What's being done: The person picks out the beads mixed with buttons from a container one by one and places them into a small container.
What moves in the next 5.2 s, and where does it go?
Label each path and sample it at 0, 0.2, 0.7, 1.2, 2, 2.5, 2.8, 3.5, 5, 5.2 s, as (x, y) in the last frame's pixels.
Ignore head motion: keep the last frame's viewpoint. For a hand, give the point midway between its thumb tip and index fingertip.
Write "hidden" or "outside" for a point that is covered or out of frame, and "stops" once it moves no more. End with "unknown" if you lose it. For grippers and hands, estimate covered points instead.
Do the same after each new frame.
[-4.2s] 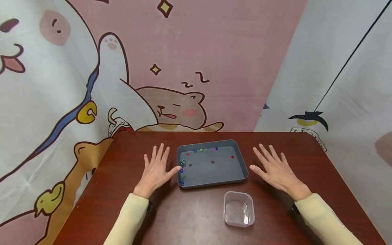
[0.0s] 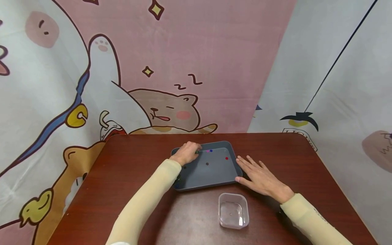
green glass marble: hidden hidden hidden hidden (201, 153) (206, 159) (211, 165) (227, 197) (225, 208) (225, 208)
left hand: (205, 152) (204, 152) (203, 155) (204, 155) (208, 153) (213, 158) (218, 166) (234, 196) (192, 167) (184, 166)

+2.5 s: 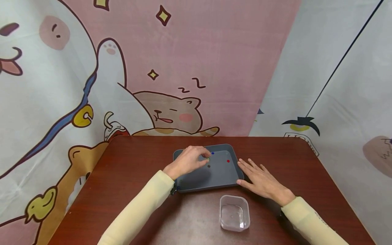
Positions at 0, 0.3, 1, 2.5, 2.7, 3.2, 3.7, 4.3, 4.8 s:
green glass marble: (208, 160) (214, 166) (230, 197) (228, 207) stops
left hand: (215, 160) (220, 167) (235, 198) (194, 169) (187, 167) (180, 173) (181, 174) (187, 163) (196, 158)

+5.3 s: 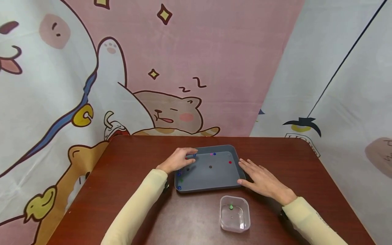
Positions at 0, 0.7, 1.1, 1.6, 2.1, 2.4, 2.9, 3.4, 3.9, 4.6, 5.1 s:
blue glass marble: (194, 155) (194, 155) (195, 157) (195, 160) (195, 162) (195, 162) (197, 162) (203, 162) (214, 168) (231, 201) (237, 214)
left hand: (201, 156) (200, 157) (199, 158) (200, 161) (200, 163) (200, 163) (202, 162) (208, 162) (218, 169) (237, 200) (243, 214)

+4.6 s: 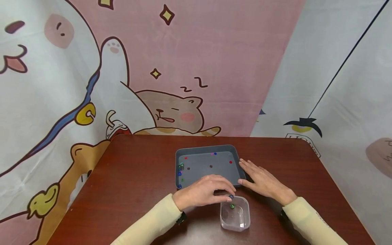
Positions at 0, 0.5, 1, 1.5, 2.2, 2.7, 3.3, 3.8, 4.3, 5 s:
blue glass marble: (232, 197) (237, 211) (235, 213) (235, 211) (234, 207) stops
left hand: (238, 199) (243, 213) (241, 215) (237, 204) (202, 175) (190, 167) (189, 165) (189, 166) (188, 167) (191, 169)

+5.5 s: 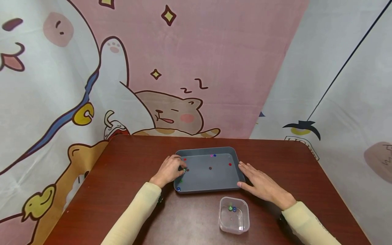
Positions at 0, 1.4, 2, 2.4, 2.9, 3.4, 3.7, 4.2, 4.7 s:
green glass marble: (184, 169) (188, 166) (198, 169) (212, 182) (222, 194) (231, 211) (232, 214) (228, 210) (224, 207)
left hand: (190, 171) (194, 168) (204, 170) (218, 184) (229, 196) (238, 213) (238, 216) (237, 216) (227, 201)

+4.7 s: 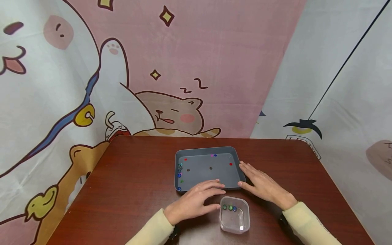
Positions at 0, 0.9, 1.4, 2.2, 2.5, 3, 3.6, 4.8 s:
left hand: (227, 201) (193, 171) (188, 167) (187, 168) (186, 169) (186, 170) (186, 169) (185, 173)

